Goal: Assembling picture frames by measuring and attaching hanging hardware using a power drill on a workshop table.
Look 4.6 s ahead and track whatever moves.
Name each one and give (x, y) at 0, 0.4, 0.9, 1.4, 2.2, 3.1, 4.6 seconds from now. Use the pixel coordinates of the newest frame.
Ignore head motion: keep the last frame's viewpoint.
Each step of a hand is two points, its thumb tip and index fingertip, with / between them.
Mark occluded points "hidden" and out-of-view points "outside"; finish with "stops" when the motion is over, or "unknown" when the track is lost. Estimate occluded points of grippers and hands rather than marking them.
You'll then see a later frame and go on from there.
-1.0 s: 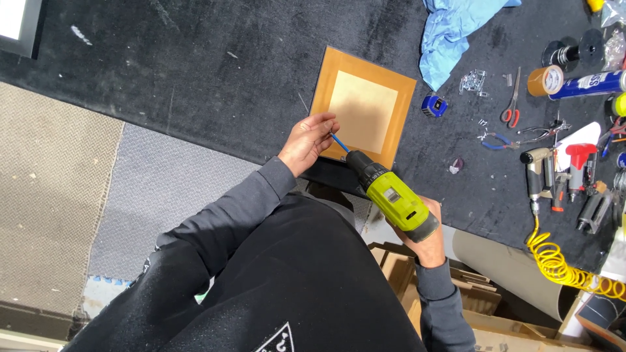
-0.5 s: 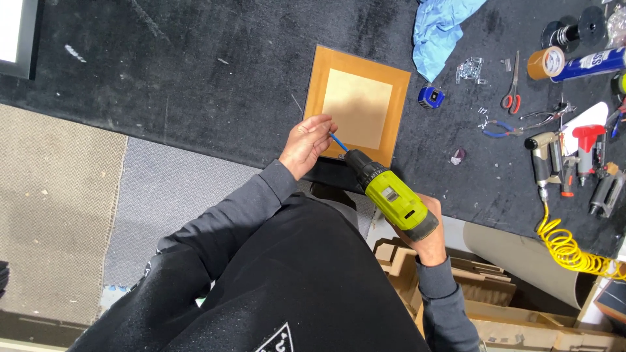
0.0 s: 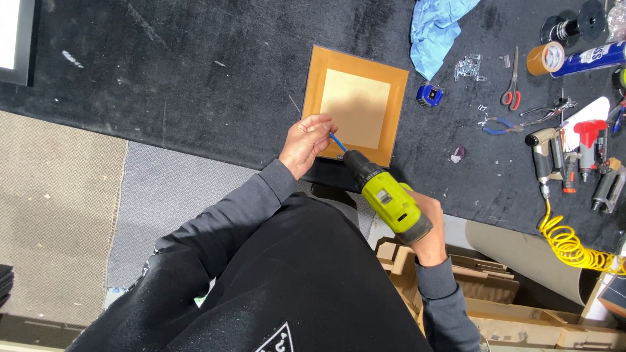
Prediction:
lime green cordless drill: (389, 199) (392, 192) (385, 180) (382, 175) (374, 177) (362, 165) (378, 179)
left hand: (329, 125)/(330, 117) (343, 132)/(342, 126) (328, 156)/(347, 156) (329, 157)/(346, 154) (341, 140)/(358, 133) (406, 183)/(410, 182) (301, 153)/(307, 131)
right hand: (391, 209)/(395, 209) (395, 206)/(399, 209) (380, 193)/(394, 195) (374, 194)/(395, 189) (373, 192)/(391, 191) (375, 200)/(393, 198) (380, 199)/(393, 188)

